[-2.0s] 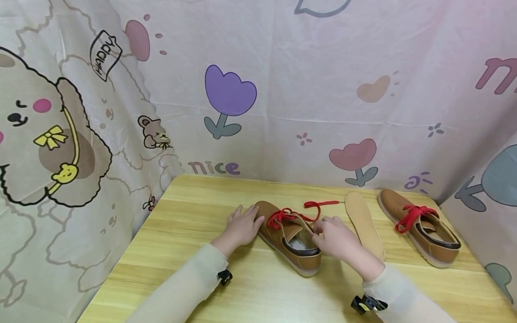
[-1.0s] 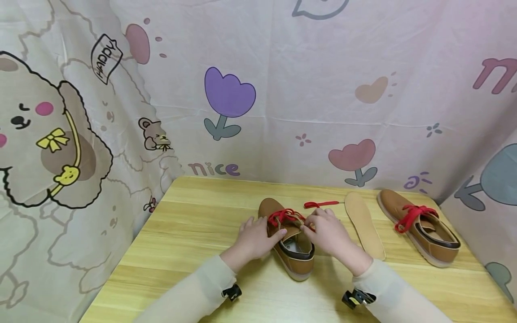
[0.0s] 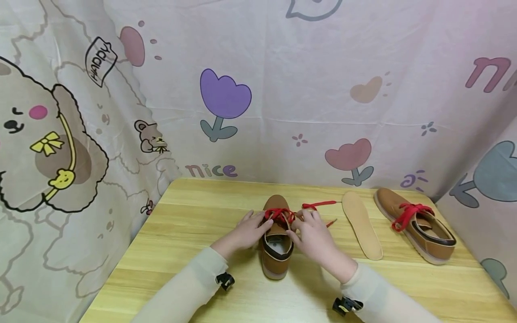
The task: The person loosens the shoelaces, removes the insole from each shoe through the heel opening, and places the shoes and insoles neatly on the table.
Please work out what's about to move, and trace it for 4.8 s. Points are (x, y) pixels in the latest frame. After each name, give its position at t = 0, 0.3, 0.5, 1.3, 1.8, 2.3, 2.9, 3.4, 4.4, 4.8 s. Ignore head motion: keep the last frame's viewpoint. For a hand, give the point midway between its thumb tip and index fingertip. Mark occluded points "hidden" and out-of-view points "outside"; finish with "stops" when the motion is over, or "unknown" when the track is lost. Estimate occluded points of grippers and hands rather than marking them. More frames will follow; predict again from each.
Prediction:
brown leather shoe with red laces: (276, 237) (276, 236) (276, 236) (277, 236) (276, 237) (275, 235) (270, 233) (255, 229) (222, 223) (207, 221)
left hand: (264, 218) (264, 217) (264, 217) (269, 216) (287, 213) (292, 224) (277, 224) (262, 221) (224, 212) (209, 211)
right hand: (285, 235) (285, 234) (285, 235) (300, 232) (316, 230) (325, 227) (339, 225) (353, 221) (377, 213) (385, 210)

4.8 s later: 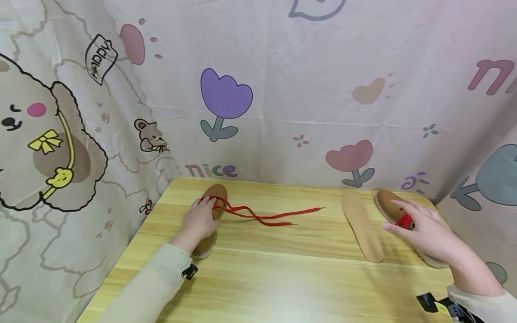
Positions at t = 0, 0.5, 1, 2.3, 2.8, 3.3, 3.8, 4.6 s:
brown leather shoe with red laces: (207, 222) (190, 220) (177, 218) (168, 216) stops
left hand: (209, 211) (192, 210) (178, 207) (169, 205) (171, 202) (181, 201) (194, 203) (216, 216)
right hand: (386, 213) (395, 210) (407, 209) (420, 206) (423, 208) (423, 210) (421, 211) (413, 215)

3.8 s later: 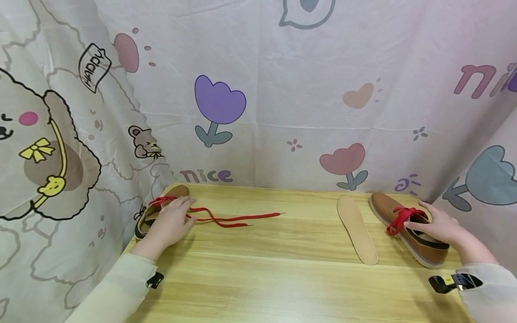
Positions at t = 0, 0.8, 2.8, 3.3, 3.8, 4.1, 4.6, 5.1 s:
brown leather shoe with red laces: (410, 230) (410, 229) (408, 231) (405, 232) (400, 234) (396, 236) (384, 238) (371, 240)
red shoelace: (403, 217) (403, 217) (403, 220) (402, 222) (397, 225) (394, 226) (383, 229) (370, 232)
left hand: (188, 209) (211, 222) (245, 228) (252, 228) (264, 227) (271, 225) (281, 223) (297, 222)
right hand: (413, 213) (406, 216) (407, 228) (407, 231) unknown

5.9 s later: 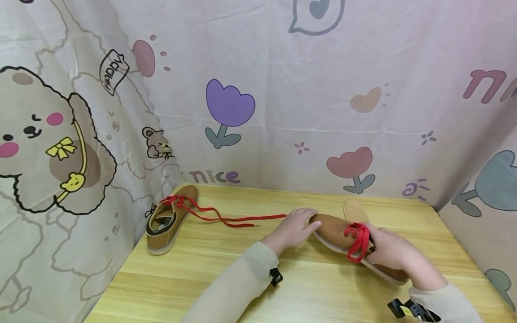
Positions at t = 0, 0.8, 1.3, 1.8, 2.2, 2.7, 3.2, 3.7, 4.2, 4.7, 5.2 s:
brown leather shoe with red laces: (359, 245) (343, 247) (330, 248) (319, 250) (311, 250) (304, 250) (305, 249) (306, 250) (306, 250) (307, 250) (301, 251)
red shoelace: (359, 240) (343, 241) (331, 243) (321, 245) (314, 247) (306, 246) (307, 247) (308, 246) (308, 245) (308, 246) (301, 245)
left hand: (316, 218) (308, 224) (297, 229) (287, 234) (280, 236) (273, 237) (273, 238) (274, 238) (277, 240) (278, 244) (272, 245)
right hand: (360, 245) (342, 247) (330, 249) (318, 250) (312, 251) (305, 250) (306, 251) (308, 251) (318, 250) (325, 254) (318, 253)

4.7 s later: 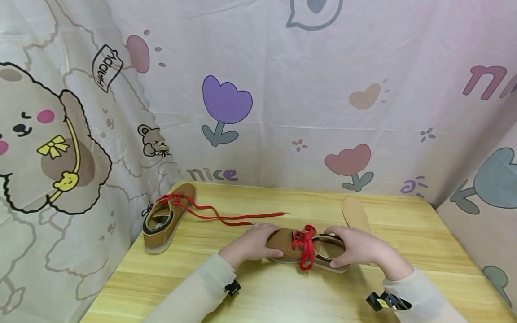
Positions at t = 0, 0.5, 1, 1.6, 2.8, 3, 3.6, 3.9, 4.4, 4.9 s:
red shoelace: (306, 244) (299, 244) (296, 244) (296, 244) (300, 236) (301, 235) (299, 243) (298, 243) (299, 234) (301, 229)
right hand: (323, 252) (316, 251) (313, 250) (301, 230) (300, 205) (303, 199) (293, 231) (298, 233) (299, 204) (312, 180)

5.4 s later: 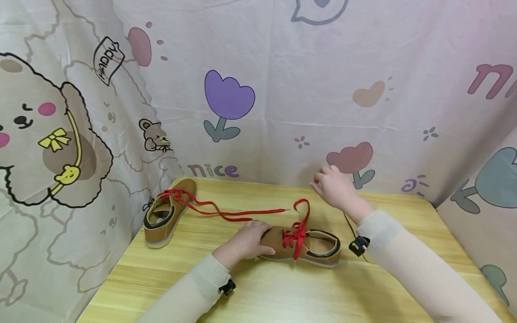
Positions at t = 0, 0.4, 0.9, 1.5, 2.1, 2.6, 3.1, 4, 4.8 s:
right hand: (309, 186) (295, 210) (291, 231) (295, 247) (301, 229) (317, 194) (332, 181) (307, 219) (305, 236)

